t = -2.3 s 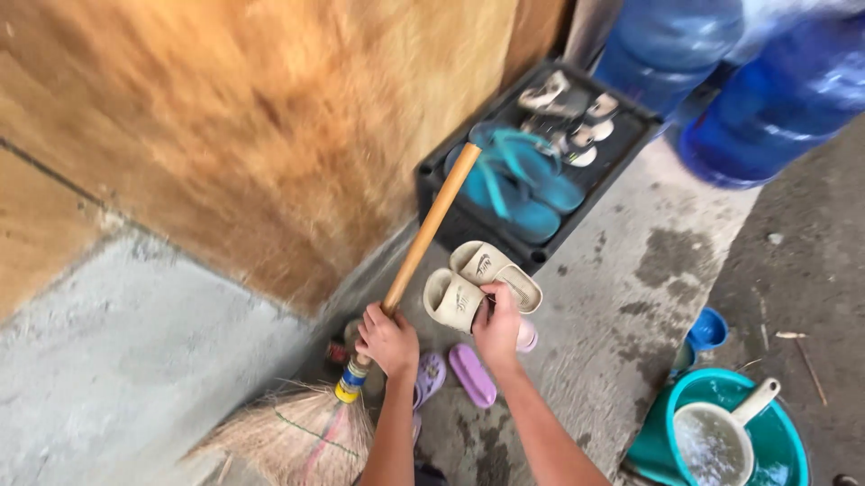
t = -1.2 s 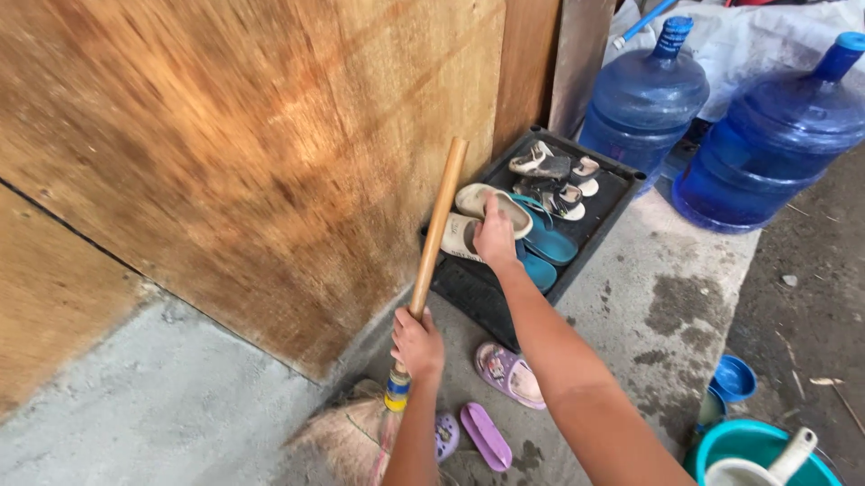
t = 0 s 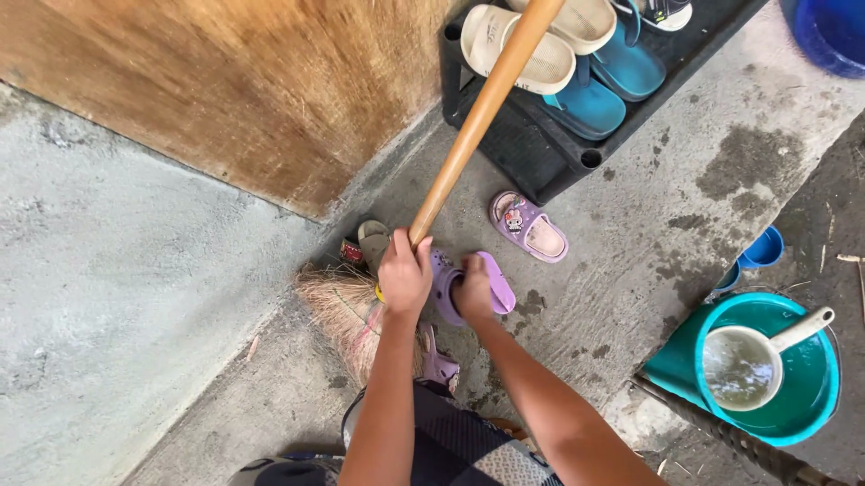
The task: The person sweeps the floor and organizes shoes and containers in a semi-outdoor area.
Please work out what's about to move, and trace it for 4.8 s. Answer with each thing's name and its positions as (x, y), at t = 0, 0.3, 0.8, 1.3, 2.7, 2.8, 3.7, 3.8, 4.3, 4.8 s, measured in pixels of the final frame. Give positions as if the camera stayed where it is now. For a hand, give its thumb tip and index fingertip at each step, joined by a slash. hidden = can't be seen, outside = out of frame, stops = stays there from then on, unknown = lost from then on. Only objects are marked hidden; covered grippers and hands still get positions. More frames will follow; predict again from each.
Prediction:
straw broom with wooden handle: (416, 240) (450, 228) (442, 215) (438, 220) (523, 156) (516, 155) (302, 410) (305, 418) (346, 375) (367, 314)
lavender clog: (447, 286) (506, 239) (516, 227) (565, 125) outside outside outside stops
pink cartoon slide sandal: (528, 227) (528, 227) (554, 207) (709, 7) (540, 21) (629, 14) stops
beige buckle sandal: (374, 244) (374, 244) (374, 244) (374, 244) (374, 244) (374, 244) (374, 244) (374, 244) (374, 244) (415, 261)
left hand: (428, 237)/(410, 231) (463, 229)/(446, 223) (458, 211)/(438, 208) (450, 223)/(433, 209) (541, 148)/(513, 138) (537, 153)/(508, 149) (317, 405)/(302, 384) (317, 419)/(292, 391) (355, 375)/(342, 363) (376, 315)/(363, 304)
right hand: (460, 275)/(464, 257) (521, 241)/(522, 227) (517, 244)/(518, 224) (558, 218)/(561, 178) (612, 25)/outside (607, 22)/outside (452, 326)/(438, 315) (439, 339)/(428, 330) (415, 302)/(412, 299) (431, 256)/(431, 251)

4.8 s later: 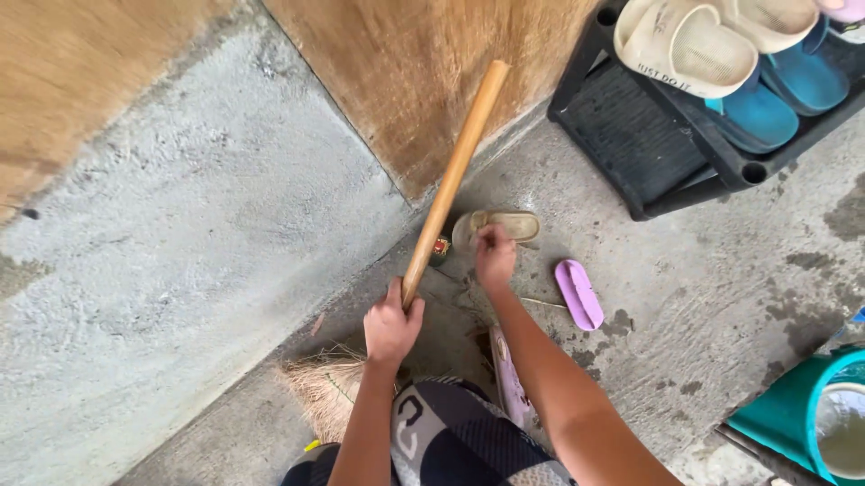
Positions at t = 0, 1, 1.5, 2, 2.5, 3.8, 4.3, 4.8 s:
straw broom with wooden handle: (407, 294) (466, 275) (587, 285) (567, 320) (516, 352) (726, 237) (822, 234) (861, 176)
pink cartoon slide sandal: (511, 381) (511, 381) (511, 381) (511, 381) (569, 373) (864, 57) outside outside
beige buckle sandal: (496, 228) outside outside outside hidden hidden hidden hidden
dark slide sandal with red patterned strap: (441, 247) (838, 169) outside hidden hidden hidden hidden hidden
left hand: (418, 296)/(404, 281) (491, 275)/(470, 262) (614, 279)/(594, 277) (601, 305)/(577, 308) (547, 339)/(522, 333) (752, 218)/(715, 186) (856, 233)/(809, 191) outside/(839, 132)
right hand: (481, 237)/(483, 231) (702, 248)/(701, 229) (758, 130)/(775, 127) (819, 128)/outside (568, 418)/(555, 393) (766, 87)/(783, 79) (812, 112)/(807, 98) (743, 89)/(730, 71)

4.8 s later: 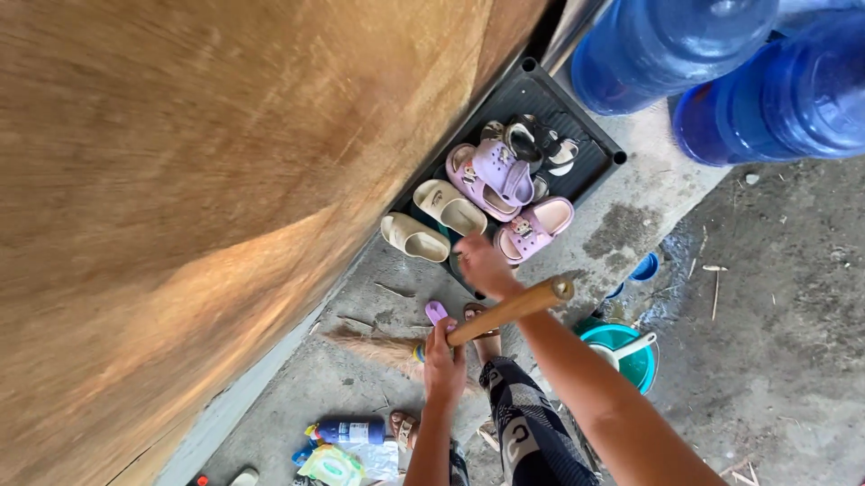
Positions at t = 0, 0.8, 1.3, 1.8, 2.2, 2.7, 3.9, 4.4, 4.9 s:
straw broom with wooden handle: (453, 339) (425, 367) (446, 352) (430, 353) (414, 341) (386, 367) (432, 336) (443, 340) (441, 350)
pink cartoon slide sandal: (534, 231) (534, 231) (531, 241) (541, 168) (550, 120) stops
purple scrub brush: (438, 315) (438, 315) (438, 315) (438, 315) (438, 315) (438, 315) (551, 249) (548, 195) (546, 172)
left hand: (460, 338)/(452, 321) (434, 364)/(423, 350) (458, 348)/(449, 332) (448, 354)/(443, 341) (422, 342)/(413, 325) (392, 370)/(387, 358) (443, 337)/(445, 329) (453, 344)/(460, 327) (448, 352)/(452, 337)
right hand: (463, 258)/(459, 249) (430, 261)/(427, 227) (521, 267)/(519, 264) (521, 172)/(522, 158) (522, 230)/(518, 218) (439, 320)/(439, 321) (519, 238)/(522, 226) (509, 226)/(514, 213) (457, 302)/(453, 291)

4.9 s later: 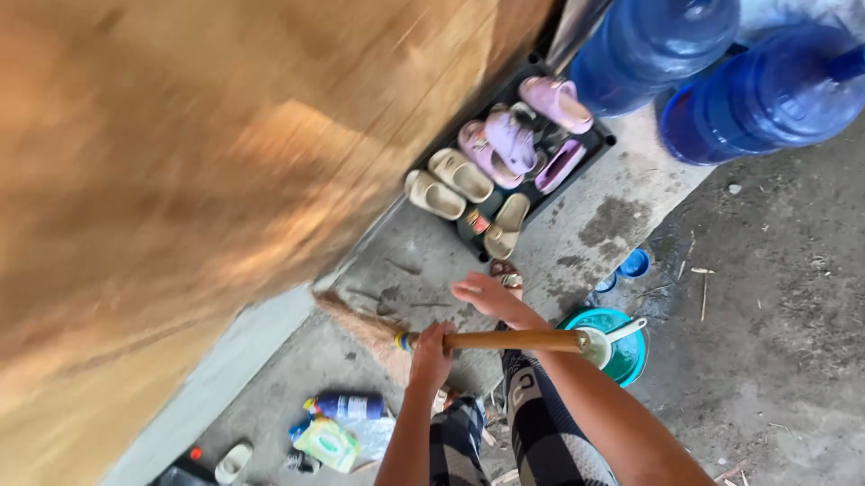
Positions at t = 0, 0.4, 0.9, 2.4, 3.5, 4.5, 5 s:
straw broom with wooden handle: (441, 342) (445, 347) (522, 313) (403, 327) (405, 330) (453, 253) (378, 344)
left hand: (448, 345)/(452, 328) (439, 346)/(447, 324) (433, 379)/(412, 353) (453, 309)/(456, 299) (413, 348)/(418, 340) (421, 334)/(422, 327) (430, 407)/(427, 397)
right hand: (458, 295)/(454, 286) (462, 390)/(460, 344) (539, 357)/(542, 346) (464, 354)/(462, 350) (437, 347)/(442, 351) (474, 253)/(478, 251) (408, 347)/(411, 351)

